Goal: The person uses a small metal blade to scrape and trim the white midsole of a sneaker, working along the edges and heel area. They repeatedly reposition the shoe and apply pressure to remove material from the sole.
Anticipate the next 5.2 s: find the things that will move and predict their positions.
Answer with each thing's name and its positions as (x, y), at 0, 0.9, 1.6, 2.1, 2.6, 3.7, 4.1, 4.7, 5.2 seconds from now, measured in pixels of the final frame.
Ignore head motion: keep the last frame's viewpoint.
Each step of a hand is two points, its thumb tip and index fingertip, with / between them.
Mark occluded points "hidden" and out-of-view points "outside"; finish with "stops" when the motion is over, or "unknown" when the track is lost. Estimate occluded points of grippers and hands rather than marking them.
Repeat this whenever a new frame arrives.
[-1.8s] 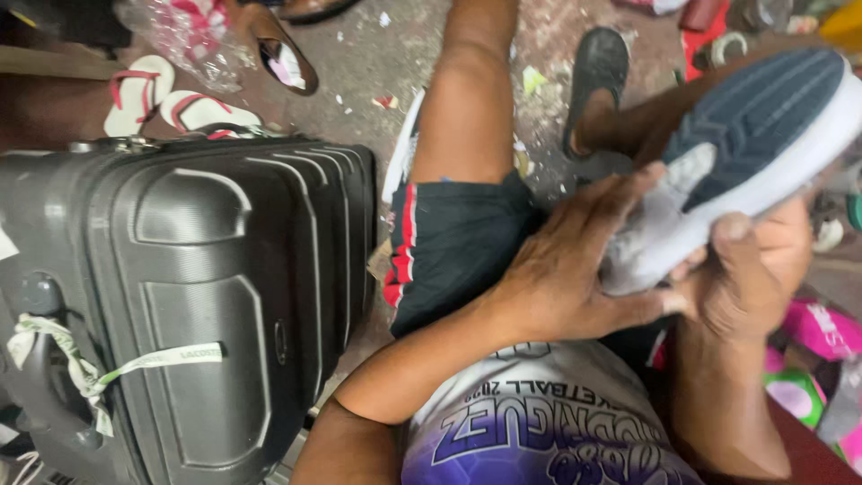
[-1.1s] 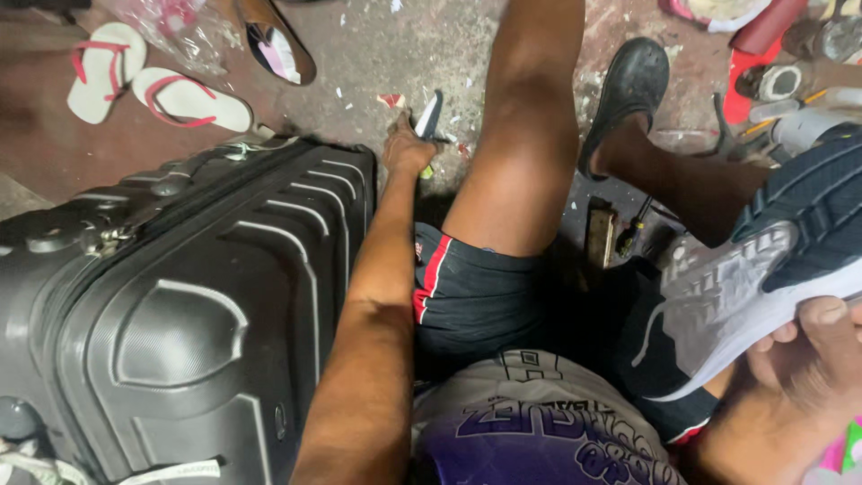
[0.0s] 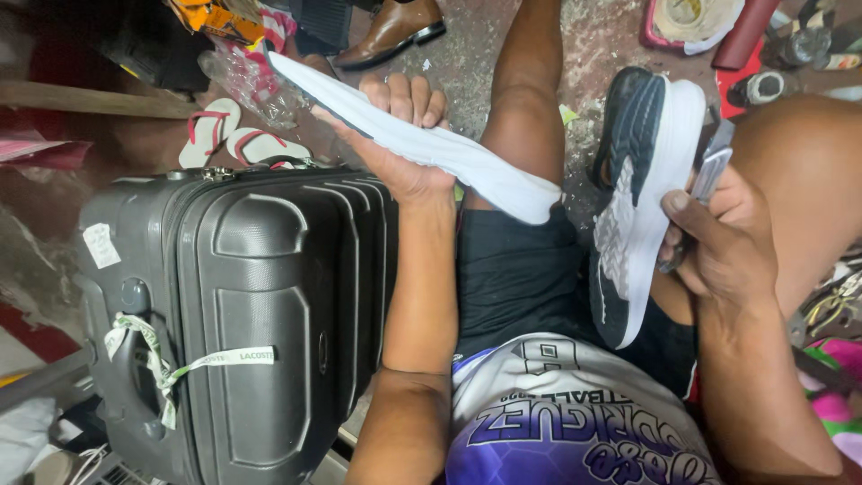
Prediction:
white sneaker sole with dark tread: (644, 205) (597, 206) (585, 211) (602, 224) (607, 229) stops
white sneaker sole with dark tread: (415, 141) (471, 155) (500, 177) (502, 195) (522, 200) (535, 196) (545, 197) (551, 194) (571, 196)
metal utility knife: (708, 178) (637, 162) (613, 169) (614, 176) stops
left hand: (313, 109)/(382, 110) (381, 113)/(443, 127) (429, 130)/(471, 116) (444, 155)/(485, 147) (447, 155)/(488, 159) (442, 153)/(485, 163) (445, 154)/(489, 170) stops
right hand: (671, 199)/(671, 196) (609, 189)/(611, 185) (590, 193)/(588, 198) (597, 206)/(592, 213) (603, 208)/(599, 218) stops

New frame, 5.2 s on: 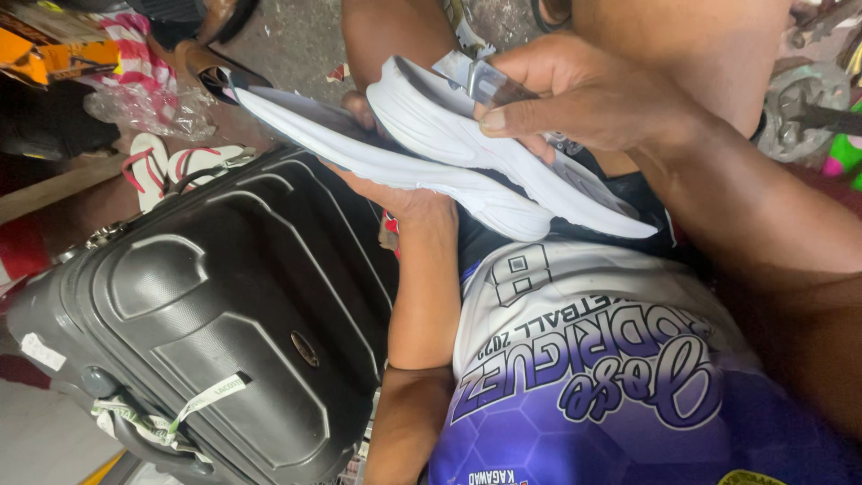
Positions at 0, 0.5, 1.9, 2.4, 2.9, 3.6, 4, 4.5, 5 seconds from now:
white sneaker sole with dark tread: (501, 154) (500, 154) (522, 141) (522, 124) (514, 123) (555, 119) (609, 98) outside outside
white sneaker sole with dark tread: (391, 164) (391, 164) (161, 81) (292, 53) stops
metal utility knife: (490, 84) (492, 84) (529, 65) (534, 50) (534, 46) (521, 18) outside outside (573, 67)
left hand: (313, 133)/(367, 129) (311, 132)/(368, 131) (94, 109)/(99, 72) (289, 14)/(256, 20) (751, 434)/(723, 400) (518, 249)/(438, 168) (507, 160)/(452, 58) (496, 100)/(413, 81) (491, 82)/(418, 63)
right hand: (490, 131)/(491, 139) (488, 128)/(492, 137) (523, 104)/(524, 116) (517, 90)/(522, 104) (517, 73)/(517, 82) (513, 82)/(516, 88) (524, 30)/(528, 16) (700, 15)/(663, 25) (566, 70)/(556, 84)

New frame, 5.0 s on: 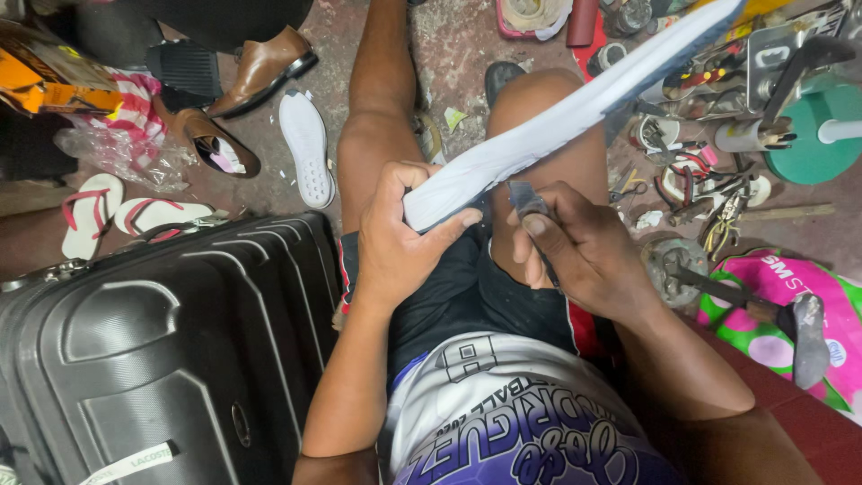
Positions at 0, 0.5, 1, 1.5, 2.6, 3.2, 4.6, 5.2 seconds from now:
white sneaker sole with dark tread: (559, 124) (585, 138) (561, 128) (563, 128) (603, 130) (606, 133) (559, 124) (542, 94)
metal utility knife: (533, 216) (537, 217) (543, 205) (522, 200) (539, 220) (542, 217) (556, 209) (516, 190)
left hand: (475, 210)/(426, 184) (490, 222)/(441, 210) (482, 205)/(434, 192) (481, 206)/(440, 187) (504, 223)/(475, 202) (511, 217)/(482, 204) (493, 193)/(450, 181) (467, 170)/(436, 159)
right hand: (529, 218)/(519, 223) (535, 225)/(534, 220) (544, 214)/(535, 218) (522, 211)/(519, 216) (540, 230)/(541, 233) (545, 229)/(542, 228) (555, 225)/(545, 223) (503, 194)/(511, 181)

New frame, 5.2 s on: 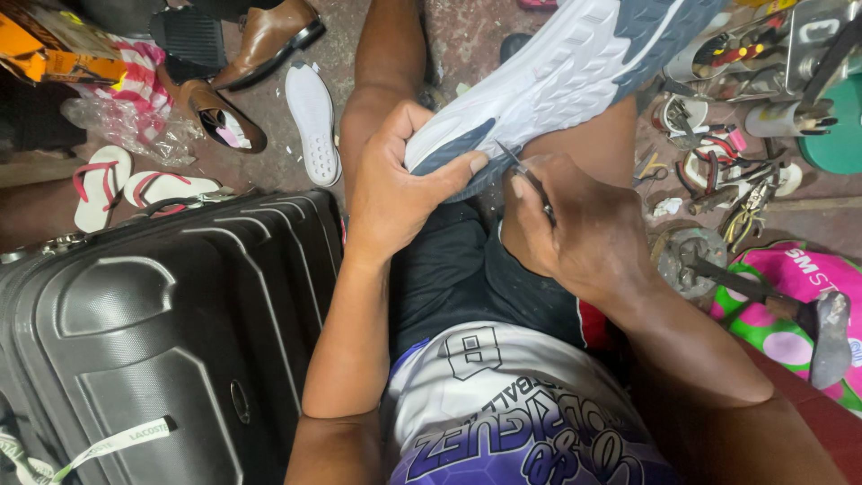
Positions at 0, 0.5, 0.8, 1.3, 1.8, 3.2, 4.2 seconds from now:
white sneaker sole with dark tread: (566, 78) (559, 77) (567, 81) (589, 93) (606, 105) (628, 112) (621, 124)
metal utility knife: (532, 182) (506, 173) (501, 167) (511, 182) (524, 201) (551, 227) (559, 230)
left hand: (481, 159)/(448, 145) (476, 157)/(446, 145) (481, 163)/(445, 143) (486, 167)/(451, 144) (487, 190)/(464, 160) (505, 202)/(487, 183) (502, 216)/(501, 191)
right hand: (517, 186)/(527, 172) (498, 182)/(510, 170) (506, 187)/(515, 182) (531, 213)/(530, 182) (550, 231)/(548, 193) (554, 244)/(564, 225) (567, 251)/(586, 253)

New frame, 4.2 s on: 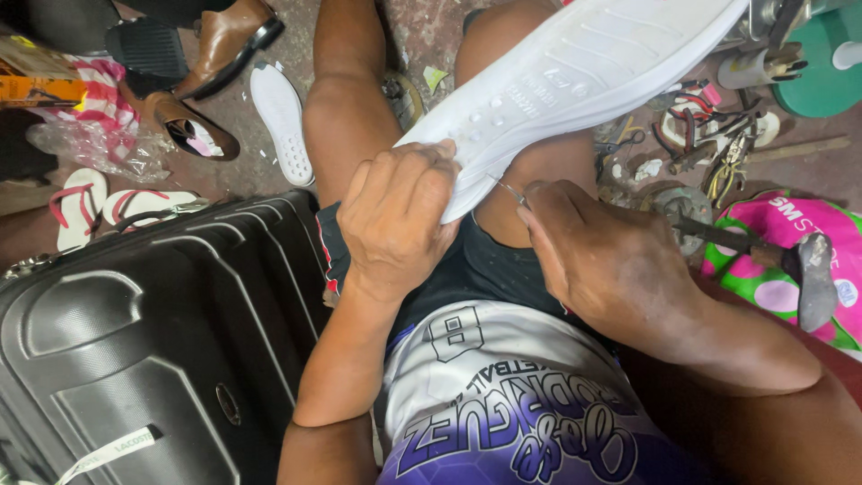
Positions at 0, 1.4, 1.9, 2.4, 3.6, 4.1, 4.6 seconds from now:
white sneaker sole with dark tread: (566, 78) (557, 76) (558, 68) (554, 67) (526, 38) (529, 36) (534, 42)
metal utility knife: (519, 198) (559, 217) (509, 187) (502, 181) (593, 144) (516, 145) (506, 144)
left hand: (460, 191)/(451, 164) (468, 169)/(435, 142) (463, 167)/(430, 141) (464, 165)/(433, 142) (459, 159)/(416, 140) (463, 160)/(422, 139) (467, 156)/(429, 141)
right hand: (529, 219)/(547, 219) (550, 227)/(554, 196) (527, 205)/(529, 187) (518, 201)/(518, 177) (598, 150)/(579, 153) (481, 138)/(500, 129) (496, 153)/(513, 151)

